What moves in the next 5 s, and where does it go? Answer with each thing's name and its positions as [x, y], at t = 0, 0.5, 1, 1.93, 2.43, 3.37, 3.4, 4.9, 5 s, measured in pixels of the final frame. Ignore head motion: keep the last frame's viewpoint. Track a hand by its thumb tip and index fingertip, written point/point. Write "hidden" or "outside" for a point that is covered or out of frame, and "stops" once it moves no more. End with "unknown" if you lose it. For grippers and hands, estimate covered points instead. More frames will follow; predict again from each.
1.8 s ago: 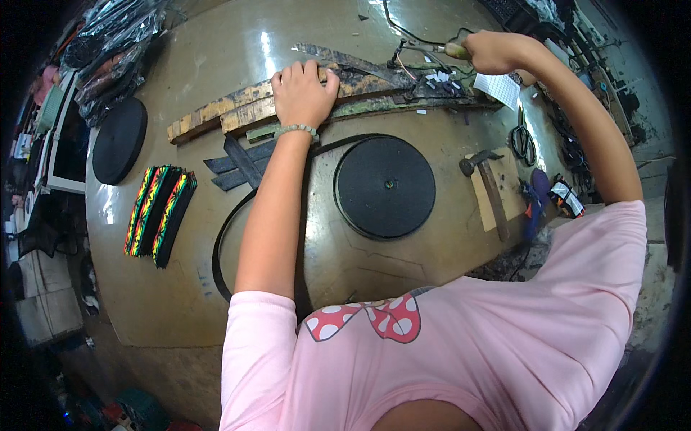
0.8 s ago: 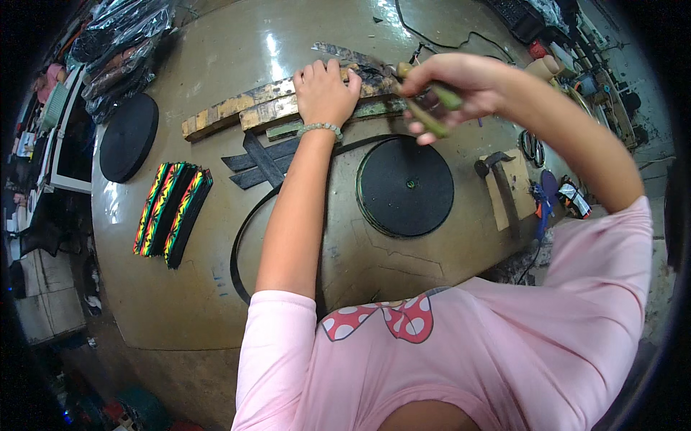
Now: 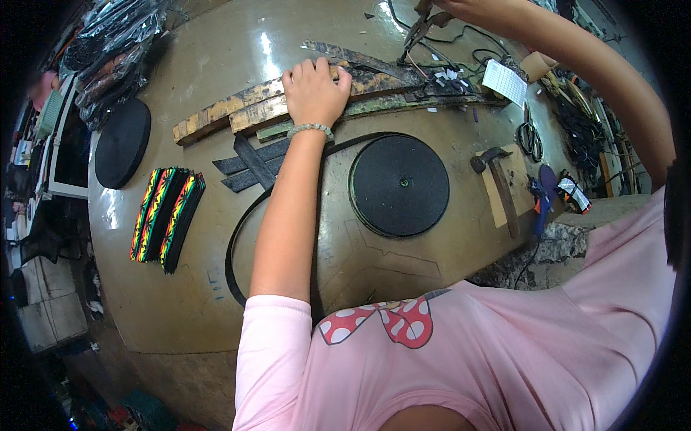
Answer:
green-handled long-nose pliers: [424, 19] [422, 19] [438, 12] [446, 32] [436, 22] [416, 7] [415, 6] [429, 73] [427, 74]
right hand: [455, 8]/outside [451, 10]/[450, 1] [468, 5]/[465, 5] [479, 44]/[479, 39] [469, 29]/[468, 24] [436, 0]/outside outside [447, 101]/[454, 93] [442, 108]/[447, 99]

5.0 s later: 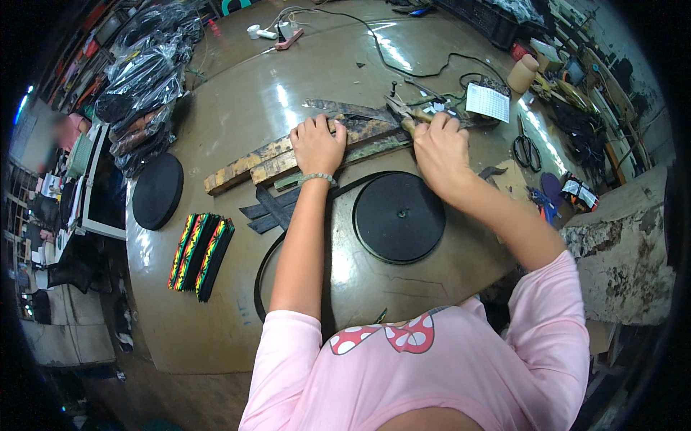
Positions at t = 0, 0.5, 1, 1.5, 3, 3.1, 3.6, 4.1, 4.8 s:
green-handled long-nose pliers: [410, 113] [414, 163] [409, 132] [403, 133] [409, 125] [415, 123] [440, 102] [444, 98] [434, 100]
right hand: [429, 141]/[433, 132] [418, 183]/[412, 189] [414, 147]/[405, 152] [409, 143]/[398, 152] [415, 133]/[410, 141] [427, 128]/[423, 136] [462, 99]/[442, 100] [465, 96]/[448, 94] [457, 90]/[453, 98]

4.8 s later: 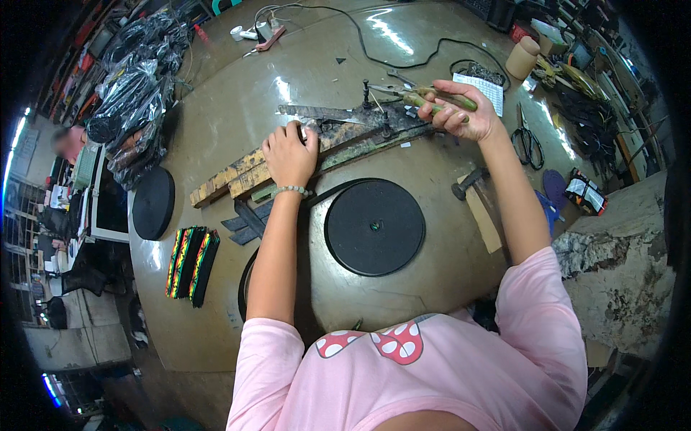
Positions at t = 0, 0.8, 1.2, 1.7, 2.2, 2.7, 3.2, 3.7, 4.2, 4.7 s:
green-handled long-nose pliers: [412, 96] [359, 144] [350, 119] [354, 117] [355, 117] [356, 118] [355, 119] [357, 118] [354, 121] [352, 131]
right hand: [439, 83]/[433, 93] [352, 167]/[347, 164] [329, 139]/[332, 143] [334, 133]/[338, 139] [333, 136]/[342, 140] [332, 137]/[344, 138] [335, 136]/[344, 138] [336, 137]/[353, 135] [331, 140]/[338, 144] [340, 158]/[349, 148]

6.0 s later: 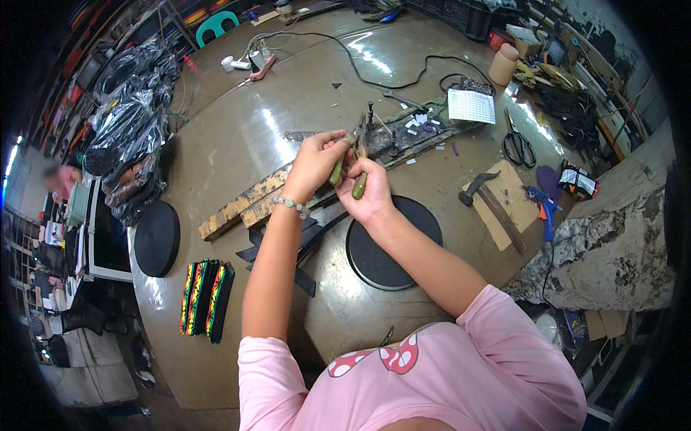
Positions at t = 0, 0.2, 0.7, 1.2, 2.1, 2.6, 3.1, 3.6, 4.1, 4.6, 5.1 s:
green-handled long-nose pliers: [353, 144] [351, 139] [352, 138] [354, 137] [358, 153] [383, 156] [409, 117] [391, 93] [423, 114] [422, 125] [420, 130]
left hand: [347, 141]/[347, 136] [344, 132]/[346, 127] [347, 130]/[349, 125] [318, 132]/[311, 131] [327, 150]/[317, 139] stops
right hand: [350, 167]/[349, 152] [347, 162]/[345, 143] [348, 158]/[349, 144] [347, 160]/[341, 146] [355, 178]/[341, 168] [388, 185]/[376, 177] [412, 118]/[413, 117] [419, 88]/[423, 87] [456, 131]/[440, 112] [445, 143]/[438, 130] [444, 145]/[435, 127]

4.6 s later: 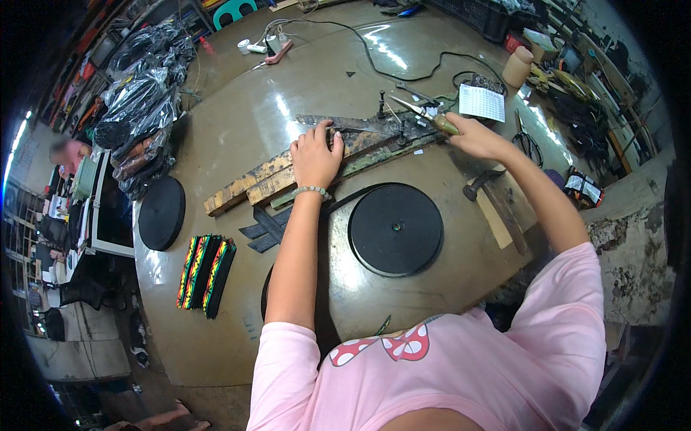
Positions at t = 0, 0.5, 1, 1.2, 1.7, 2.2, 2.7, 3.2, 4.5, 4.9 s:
green-handled long-nose pliers: [432, 117] [430, 122] [429, 124] [429, 127] [429, 128] [428, 128] [428, 128] [426, 130] [422, 120] [420, 128]
right hand: [453, 137]/[447, 124] [452, 139]/[445, 120] [447, 146]/[443, 128] [447, 147]/[445, 130] [446, 148]/[444, 130] [444, 151]/[444, 132] [444, 151]/[443, 132] [443, 150]/[443, 132] [443, 142]/[442, 143] [434, 149]/[434, 149]

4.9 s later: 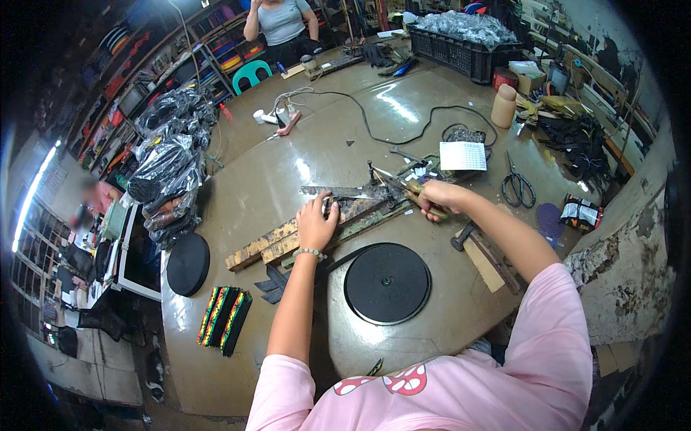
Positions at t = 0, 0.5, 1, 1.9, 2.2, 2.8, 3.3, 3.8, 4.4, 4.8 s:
green-handled long-nose pliers: [409, 189] [411, 193] [407, 185] [408, 192] [404, 193] [406, 195] [428, 198] [438, 231] [409, 252] [284, 254]
small metal wrench: [408, 157] [408, 157] [408, 157] [408, 157] [408, 157] [408, 157] [408, 157] [408, 157] [422, 119] [436, 210]
left hand: [335, 206]/[328, 194] [332, 206]/[325, 194] [329, 206]/[323, 195] [331, 206]/[325, 194] [331, 206]/[324, 194] [359, 218]/[355, 210] [427, 210]/[430, 206] [442, 252]/[446, 232] [398, 269]/[408, 255] [277, 261]/[295, 252]
right hand: [423, 206]/[424, 206] [425, 210]/[418, 211] [424, 200]/[420, 202] [421, 211]/[418, 208] [421, 214]/[417, 209] [418, 211]/[415, 211] [428, 211]/[424, 215] [405, 143]/[411, 144] [420, 133]/[427, 127] [431, 207]/[430, 201]

